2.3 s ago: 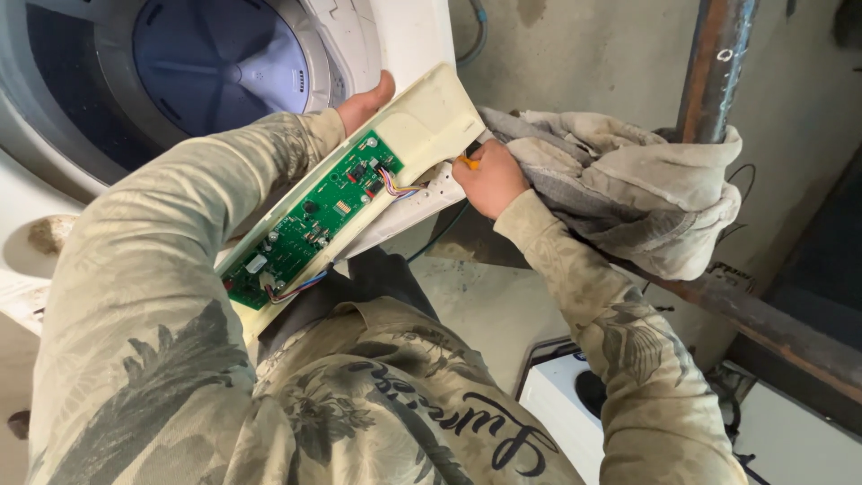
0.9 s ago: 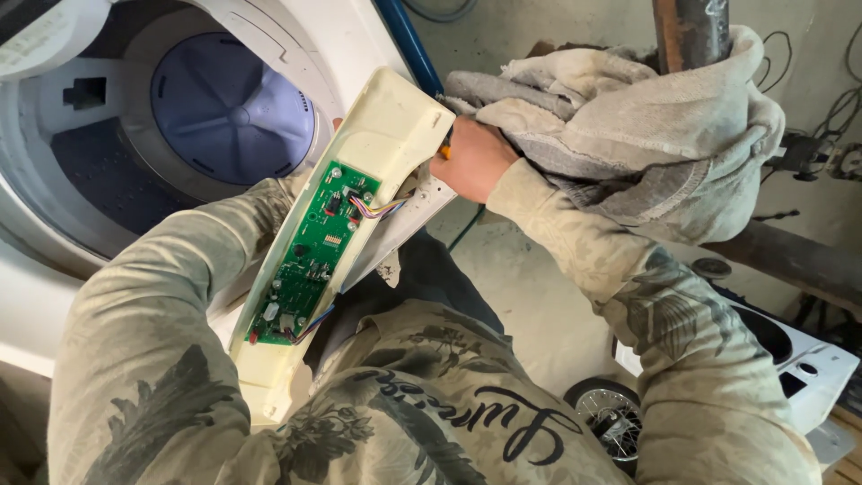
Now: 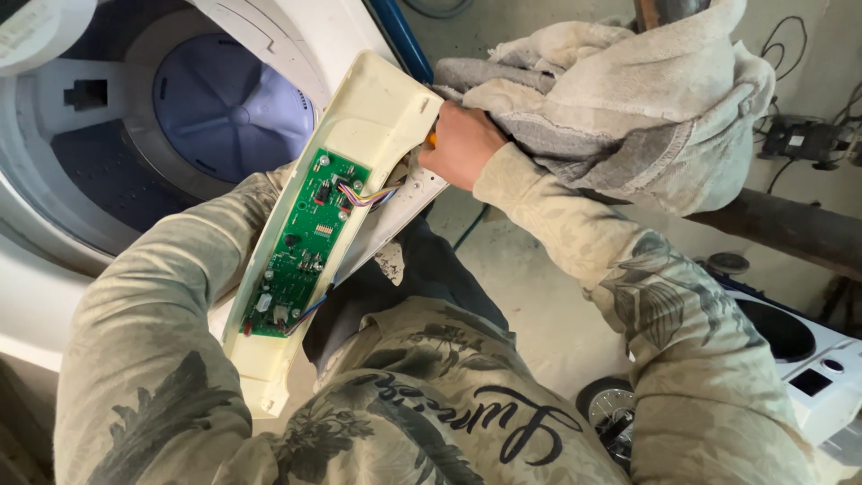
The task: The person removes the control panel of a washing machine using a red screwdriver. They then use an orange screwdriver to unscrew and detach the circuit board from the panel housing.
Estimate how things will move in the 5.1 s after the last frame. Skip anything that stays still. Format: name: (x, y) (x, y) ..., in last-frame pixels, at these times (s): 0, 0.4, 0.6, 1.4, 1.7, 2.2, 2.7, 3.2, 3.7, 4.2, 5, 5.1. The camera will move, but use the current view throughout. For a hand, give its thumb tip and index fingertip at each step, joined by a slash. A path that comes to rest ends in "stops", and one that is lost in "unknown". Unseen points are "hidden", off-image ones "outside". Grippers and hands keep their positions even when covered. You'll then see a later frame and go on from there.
cream control panel with green circuit board: (314, 232) (316, 227) (318, 230) (326, 229) (325, 226) (334, 231) (346, 227) (354, 224) (358, 224) (353, 221) (361, 213) (359, 212)
stubby orange screwdriver: (431, 139) (428, 140) (427, 140) (442, 153) (441, 159) (432, 156) (443, 150) (439, 153) (443, 161) (438, 153) stops
left hand: (359, 191)/(401, 202) (372, 193)/(414, 205) (370, 195)/(414, 207) (350, 89)/(399, 98) (330, 94)/(378, 96) (333, 94)/(387, 100) (338, 93)/(397, 99) (351, 94)/(406, 102) (358, 94)/(409, 105) (353, 94)/(407, 101) (359, 86)/(407, 90) (359, 85)/(407, 91)
right hand: (425, 149)/(446, 129) (426, 148)/(446, 125) (424, 149)/(443, 125) (454, 169)/(459, 146) (453, 177)/(467, 153) (442, 173)/(455, 149) (430, 148)/(453, 156) (458, 160)/(462, 145) (438, 156)/(458, 172) (442, 165)/(458, 150) (433, 149)/(466, 151) (438, 160)/(464, 144)

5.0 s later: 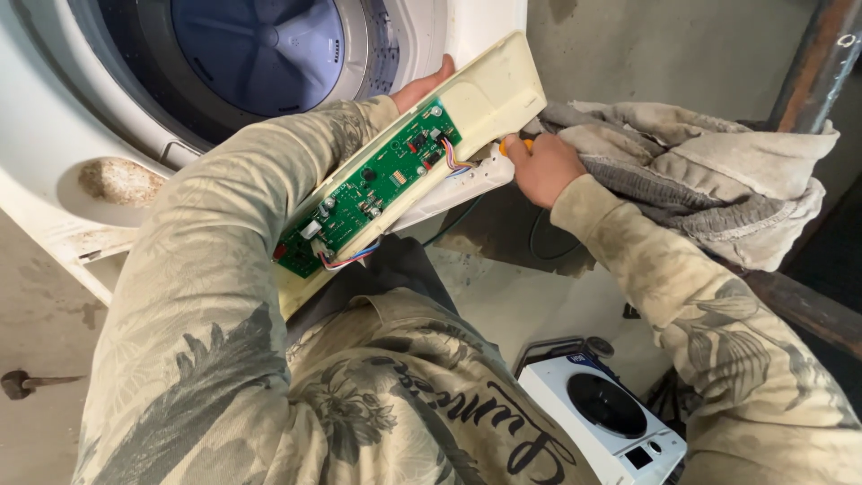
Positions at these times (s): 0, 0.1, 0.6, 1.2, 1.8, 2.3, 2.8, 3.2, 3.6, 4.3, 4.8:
left hand: (445, 59)/(476, 85) (445, 58)/(476, 86) (446, 56)/(479, 85) (446, 56)/(477, 85) (447, 58)/(478, 82) (446, 59)/(478, 84) (447, 59)/(478, 85) (450, 59)/(481, 82) (457, 54)/(487, 78) (455, 43)/(489, 69) (450, 54)/(482, 77)
right hand: (508, 142)/(531, 157) (510, 154)/(534, 149) (509, 158)/(528, 157) (509, 155)/(529, 148) (508, 160)/(526, 148) (517, 171)/(521, 144) (507, 168)/(530, 148) (512, 153)/(534, 144) (503, 150)/(527, 139) (510, 164)/(527, 142) (510, 150)/(538, 151)

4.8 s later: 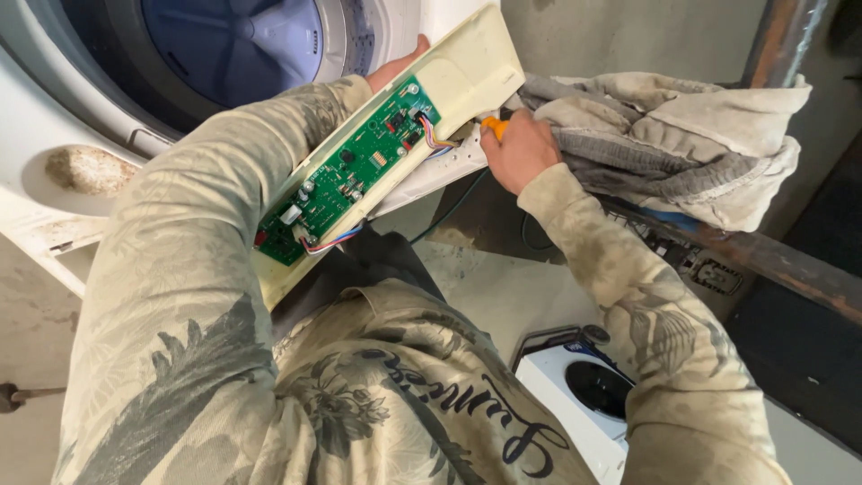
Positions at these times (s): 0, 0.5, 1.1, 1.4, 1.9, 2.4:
cream control panel with green circuit board: (364, 163) (356, 172) (348, 172) (348, 173) (352, 187) (352, 187)
stubby orange screwdriver: (493, 127) (518, 284) (529, 271) (526, 253) (518, 239) (483, 241)
left hand: (423, 39)/(458, 62) (419, 49)/(448, 71) (401, 35)/(429, 66) (404, 40)/(439, 72) (255, 0)/(296, 56) (128, 402)/(136, 396)
right hand: (487, 133)/(515, 133) (513, 292)/(526, 277) (525, 279)/(534, 263) (522, 264)/(529, 247) (515, 251)/(517, 227) (481, 260)/(475, 234)

